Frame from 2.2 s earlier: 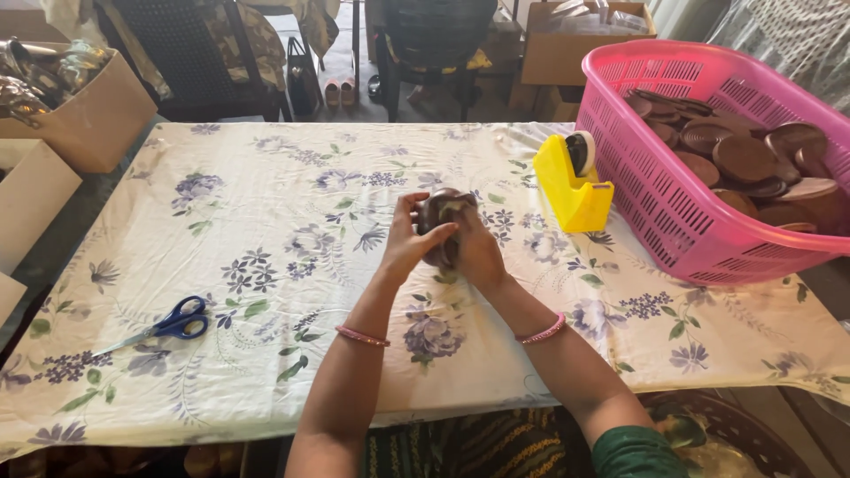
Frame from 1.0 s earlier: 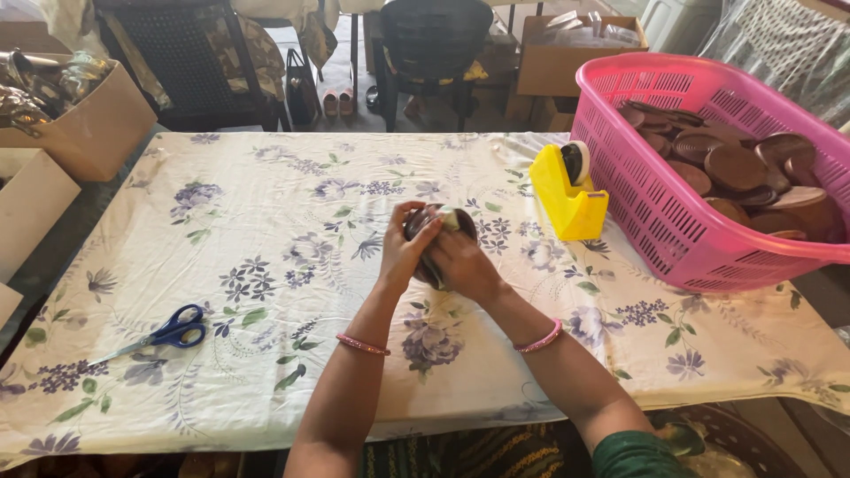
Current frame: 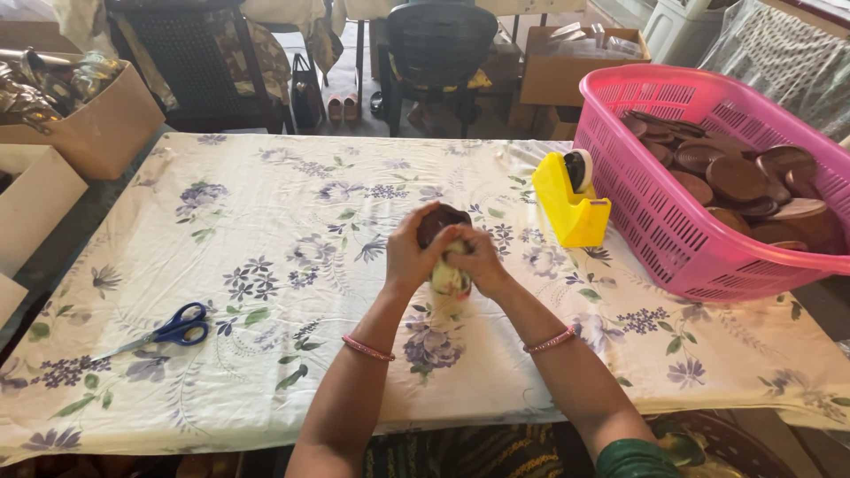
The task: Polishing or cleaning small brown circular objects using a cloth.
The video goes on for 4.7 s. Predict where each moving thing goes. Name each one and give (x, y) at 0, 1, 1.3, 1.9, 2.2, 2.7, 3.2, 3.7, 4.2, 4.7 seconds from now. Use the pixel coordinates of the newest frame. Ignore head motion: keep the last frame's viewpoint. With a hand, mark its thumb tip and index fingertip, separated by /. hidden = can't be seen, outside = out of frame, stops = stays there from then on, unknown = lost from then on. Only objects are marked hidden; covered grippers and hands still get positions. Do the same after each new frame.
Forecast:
pale green floral cloth: (450, 279) (470, 244) (467, 220) (470, 244) (473, 239) (469, 249) (446, 232) (450, 235) (462, 232) (472, 233)
left hand: (453, 229)/(435, 203) (455, 248)/(449, 210) (454, 251)/(454, 211) (455, 251)/(453, 204) (442, 241)/(447, 210) (434, 239)/(441, 209) (426, 211)/(419, 200) (429, 215)/(423, 199) (441, 220)/(431, 202) (436, 218)/(426, 198)
right hand: (444, 264)/(437, 252) (466, 233)/(474, 224) (474, 227)/(471, 204) (465, 236)/(471, 228) (473, 231)/(474, 207) (470, 233)/(469, 212) (439, 261)/(426, 234) (439, 267)/(425, 250) (440, 258)/(432, 236) (474, 235)/(466, 227)

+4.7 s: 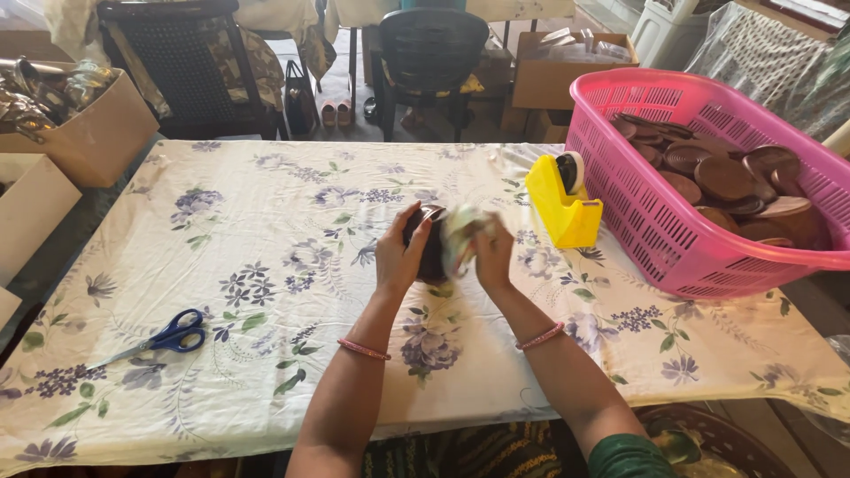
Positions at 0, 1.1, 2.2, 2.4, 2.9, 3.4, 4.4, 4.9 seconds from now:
round dark brown wooden holder: (428, 243) (431, 243) (430, 242) (438, 237) (439, 238) (434, 234) (453, 237) (445, 240)
pale green floral cloth: (464, 236) (439, 252) (442, 246) (430, 270) (439, 259) (439, 253) (439, 251) (460, 248)
left hand: (427, 222)/(417, 203) (427, 223)/(423, 206) (434, 232)/(426, 203) (429, 228)/(421, 201) (436, 229)/(428, 203) (428, 229)/(413, 202) (436, 268)/(429, 204) (443, 264)/(443, 207)
right hand: (465, 239)/(457, 231) (437, 258)/(429, 240) (437, 255)/(441, 227) (429, 270)/(432, 248) (430, 261)/(437, 217) (436, 276)/(431, 269) (433, 237)/(425, 224) (470, 235)/(463, 213)

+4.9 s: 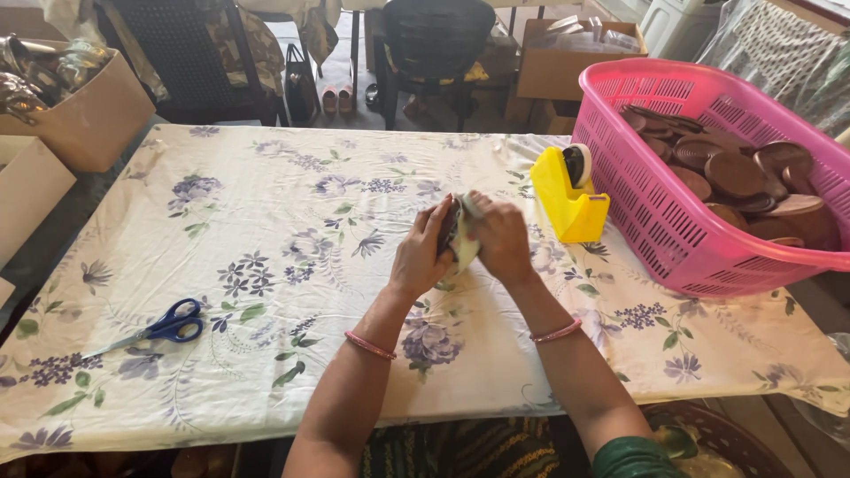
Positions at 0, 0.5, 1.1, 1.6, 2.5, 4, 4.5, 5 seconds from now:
pale green floral cloth: (464, 238) (451, 237) (484, 217) (457, 233) (447, 258) (454, 217) (456, 233) (458, 231)
left hand: (446, 253)/(447, 195) (436, 231)/(436, 195) (445, 250)/(432, 193) (456, 254)/(450, 196) (430, 219)/(421, 191) (451, 237)/(422, 190) (446, 239)/(424, 204) (434, 235)/(418, 214)
right hand: (474, 225)/(468, 202) (452, 243)/(447, 216) (470, 228)/(471, 225) (455, 227)/(460, 207) (440, 264)/(432, 251) (460, 233)/(457, 222) (455, 227)/(462, 214) (451, 240)/(440, 224)

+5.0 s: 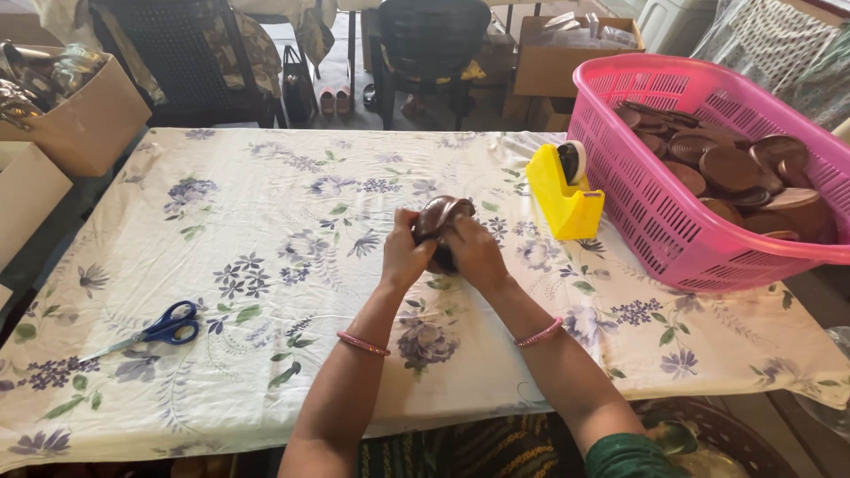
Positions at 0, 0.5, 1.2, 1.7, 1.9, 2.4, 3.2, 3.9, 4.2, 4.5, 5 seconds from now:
round dark brown wooden holder: (442, 230) (444, 232) (431, 235) (432, 233) (431, 237) (433, 241) (429, 238) (433, 239) (444, 228) (448, 232) (464, 247)
pale green floral cloth: (454, 233) (456, 231) (445, 218) (442, 224) (437, 230) (446, 223) (436, 228) (447, 231) (431, 264) (473, 218) (495, 211)
left hand: (430, 237)/(415, 217) (437, 247)/(427, 200) (418, 235)/(419, 202) (419, 237)/(425, 201) (419, 241)/(426, 202) (423, 243)/(429, 205) (433, 245)/(424, 228) (442, 246)/(440, 225) (437, 239)/(436, 219) (439, 242)/(437, 224) (454, 255)/(460, 226)
right hand: (447, 243)/(436, 227) (454, 249)/(446, 240) (447, 233)/(436, 218) (423, 262)/(420, 258) (433, 252)/(427, 246) (446, 235)/(432, 221) (440, 243)/(429, 214) (443, 233)/(437, 211) (422, 287)/(412, 281) (471, 217)/(469, 196) (506, 199)/(501, 187)

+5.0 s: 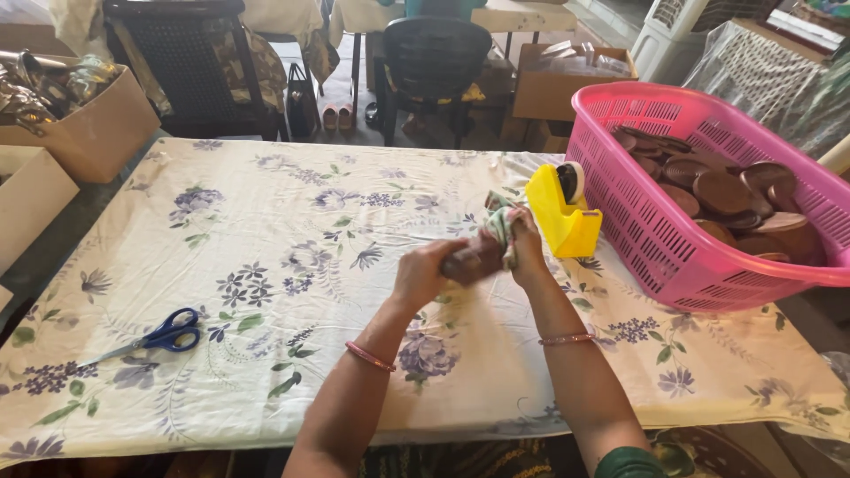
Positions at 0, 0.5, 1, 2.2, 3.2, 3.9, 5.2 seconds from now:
round dark brown wooden holder: (470, 260) (418, 252) (425, 253) (412, 244) (415, 244) (414, 253) (400, 258)
pale green floral cloth: (501, 227) (493, 239) (495, 237) (484, 223) (467, 246) (428, 254) (375, 204)
left hand: (460, 268)/(467, 240) (401, 235)/(387, 212) (401, 207)/(418, 222) (457, 271)/(438, 264) (372, 232)/(383, 237) (403, 226)/(416, 225) (390, 237)/(380, 226)
right hand: (511, 215)/(507, 204) (517, 215)/(498, 208) (518, 215)/(508, 207) (500, 232)/(503, 215) (483, 228)/(479, 226) (483, 219)/(465, 228) (398, 228)/(394, 212)

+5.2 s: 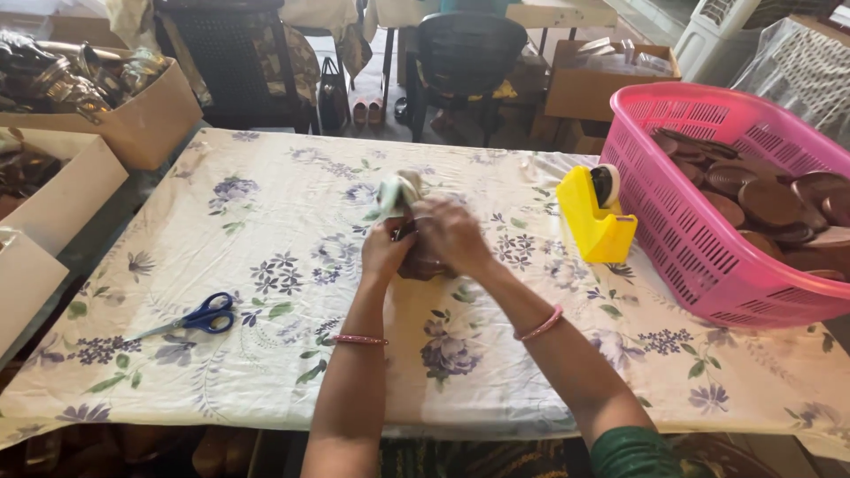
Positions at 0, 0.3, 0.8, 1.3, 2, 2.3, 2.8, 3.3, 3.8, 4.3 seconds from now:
round dark brown wooden holder: (421, 252) (425, 256) (431, 251) (449, 255) (437, 248) (437, 248) (430, 255) (433, 226) (447, 228) (427, 221)
pale green floral cloth: (398, 198) (379, 211) (408, 201) (477, 234) (470, 229) (486, 225) (451, 224) (420, 226) (438, 220) (438, 218)
left hand: (412, 231)/(402, 220) (412, 229)/(408, 224) (413, 230)/(404, 224) (473, 296)/(476, 268) (456, 254)/(459, 246) (315, 191)/(307, 172) (424, 210)/(407, 229) (383, 214)/(409, 202) (386, 219)/(414, 216) (363, 213)/(405, 208)
right hand: (421, 222)/(417, 206) (410, 219)/(416, 215) (418, 196)/(416, 187) (476, 235)/(473, 230) (476, 231)/(475, 228) (501, 226)/(497, 211) (438, 255)/(433, 227) (418, 288)/(413, 253) (425, 289)/(423, 237) (424, 294)/(422, 237)

